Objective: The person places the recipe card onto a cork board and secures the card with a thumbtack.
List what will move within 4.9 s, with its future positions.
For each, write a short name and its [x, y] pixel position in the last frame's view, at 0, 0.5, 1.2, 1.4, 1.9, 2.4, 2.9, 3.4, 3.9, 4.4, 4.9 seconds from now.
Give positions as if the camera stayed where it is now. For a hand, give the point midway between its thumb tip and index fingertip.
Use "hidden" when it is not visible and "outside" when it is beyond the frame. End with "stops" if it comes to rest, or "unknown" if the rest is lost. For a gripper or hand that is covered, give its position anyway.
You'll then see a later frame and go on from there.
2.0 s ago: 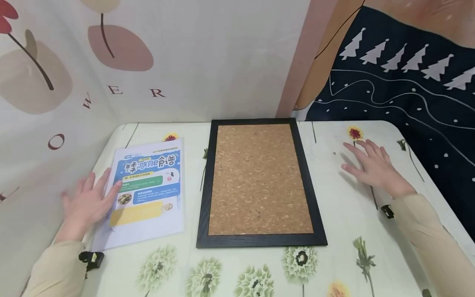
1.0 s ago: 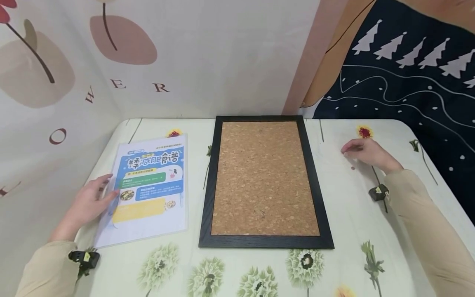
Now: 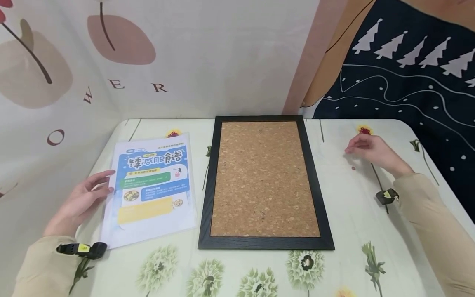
laminated recipe card: [150, 188] [151, 186] [150, 175] [150, 172] [145, 164] [162, 162] [183, 166] [202, 164] [221, 164] [237, 170] [251, 171]
small pale thumbtack: [345, 153] [345, 151] [344, 154] [342, 153] [339, 150] [334, 149] [326, 149] [311, 146] [300, 144] [290, 141] [283, 133]
left hand: [109, 181] [107, 181] [104, 167] [102, 163] [95, 157] [112, 155] [135, 156] [156, 154] [175, 153] [194, 158] [210, 157]
right hand: [342, 148] [341, 148] [338, 153] [337, 153] [334, 149] [330, 148] [322, 148] [306, 146] [294, 144] [284, 141] [278, 134]

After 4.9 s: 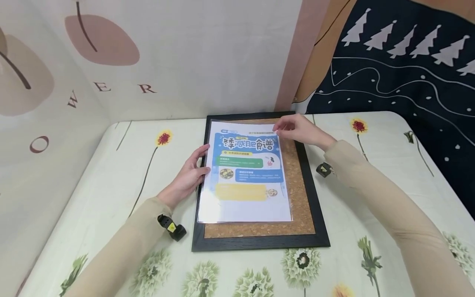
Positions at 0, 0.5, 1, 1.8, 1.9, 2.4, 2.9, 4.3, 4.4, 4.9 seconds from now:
laminated recipe card: [244, 170] [253, 168] [255, 168] stops
small pale thumbtack: [275, 130] [268, 122] [259, 121] [255, 120] [254, 120] [252, 119] [266, 107] [257, 118] [254, 119] [250, 121]
left hand: [202, 157] [210, 156] [212, 155] [211, 156] [211, 157] [212, 158] [217, 162] stops
right hand: [270, 131] [263, 122] [253, 120] [249, 119] [248, 120] [246, 118] [259, 106] [251, 117] [249, 118] [244, 119]

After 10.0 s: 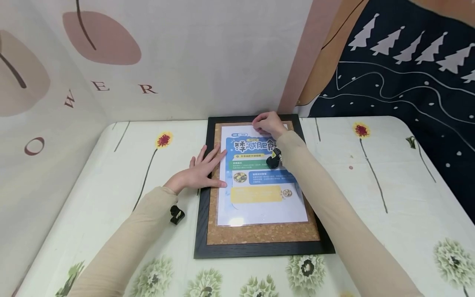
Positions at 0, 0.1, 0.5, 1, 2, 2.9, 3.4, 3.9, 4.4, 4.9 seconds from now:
right hand: [247, 124] [247, 124] [247, 124] [246, 125] [251, 122] [262, 140] [288, 138] [307, 149] [317, 149] [337, 144]

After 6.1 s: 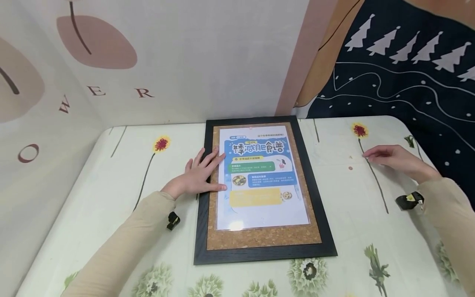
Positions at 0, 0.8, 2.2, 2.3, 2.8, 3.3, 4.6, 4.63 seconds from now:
small pale thumbtack: [364, 156] [362, 152] [258, 162] [254, 164] [245, 166] [232, 165] [218, 165] [218, 165]
right hand: [360, 157] [357, 151] [253, 165] [249, 165] [238, 168] [226, 168] [212, 167] [212, 167]

